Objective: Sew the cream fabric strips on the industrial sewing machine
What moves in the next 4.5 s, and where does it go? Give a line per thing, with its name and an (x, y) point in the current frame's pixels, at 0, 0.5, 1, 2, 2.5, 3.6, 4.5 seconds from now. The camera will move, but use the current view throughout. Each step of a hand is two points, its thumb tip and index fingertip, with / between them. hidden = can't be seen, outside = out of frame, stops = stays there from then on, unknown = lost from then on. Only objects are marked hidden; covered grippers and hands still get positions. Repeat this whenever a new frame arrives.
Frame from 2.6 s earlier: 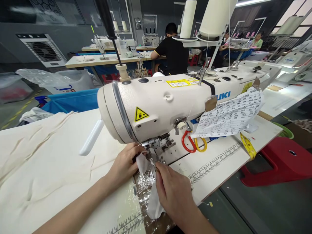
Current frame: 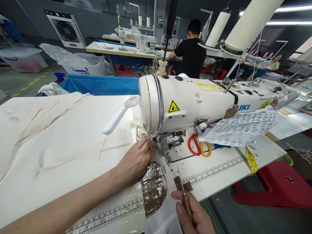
sheer cream fabric strip: (167, 189) (164, 188) (161, 187) (153, 182) (152, 181) (153, 166) (153, 164)
wooden-handled awl: hidden (180, 187) (174, 176) (167, 176) (165, 182) (164, 162) (164, 162)
left hand: (150, 152)/(157, 148) (148, 151)/(157, 148) (147, 151)/(156, 146) (152, 152)/(155, 149) (150, 143)/(152, 146) (152, 142)/(152, 146) (153, 142)/(152, 146)

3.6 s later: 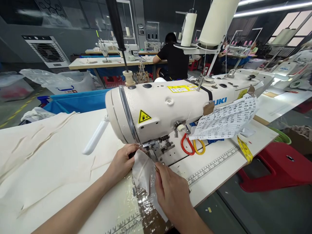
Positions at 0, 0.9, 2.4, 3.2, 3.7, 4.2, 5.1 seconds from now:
sheer cream fabric strip: (146, 175) (146, 174) (146, 172) (145, 173) (147, 173) (146, 173) (154, 203)
left hand: (142, 151)/(144, 154) (143, 151)/(144, 155) (143, 151)/(138, 158) (143, 152)/(139, 158) (144, 152)/(144, 152) (141, 151)/(142, 154) (145, 168)/(150, 156)

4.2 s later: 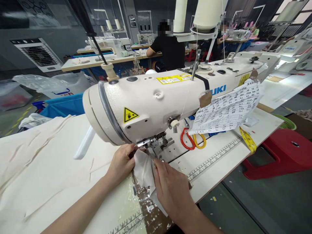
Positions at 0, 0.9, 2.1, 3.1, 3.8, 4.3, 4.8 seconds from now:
sheer cream fabric strip: (145, 172) (155, 201) (156, 191) (143, 178) (150, 174) (135, 154) (131, 150)
wooden-handled awl: (155, 166) hidden (166, 190) (155, 178) (175, 197) (184, 195) (184, 192)
left hand: (139, 150)/(140, 152) (144, 167)/(149, 154) (146, 176)/(150, 157) (139, 165)/(145, 153) (147, 174)/(151, 158) (148, 177)/(152, 159) (150, 179)/(152, 160)

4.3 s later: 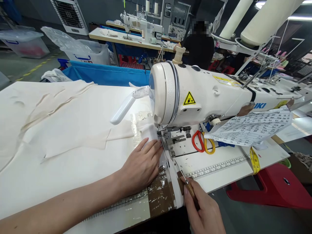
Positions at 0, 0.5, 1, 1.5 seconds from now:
sheer cream fabric strip: (151, 138) (149, 133) (147, 127) (147, 126)
wooden-handled awl: (189, 187) (189, 185) (175, 185) (160, 164)
left hand: (159, 161)/(164, 147) (160, 164)/(165, 149) (157, 154)/(160, 143) (155, 151)/(161, 143)
right hand: (186, 189)/(179, 178) (187, 187)/(185, 172) (172, 183)/(164, 170) (161, 166)/(157, 156)

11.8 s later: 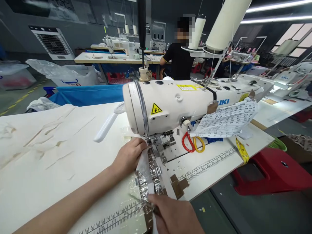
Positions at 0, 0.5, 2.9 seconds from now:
sheer cream fabric strip: (145, 172) (157, 176) (163, 177)
wooden-handled awl: (153, 207) (161, 164) hidden
left hand: (147, 147)/(147, 149) (147, 147)/(148, 148) (143, 162)/(153, 153)
right hand: (158, 210)/(146, 200) (164, 167)/(159, 159) unknown

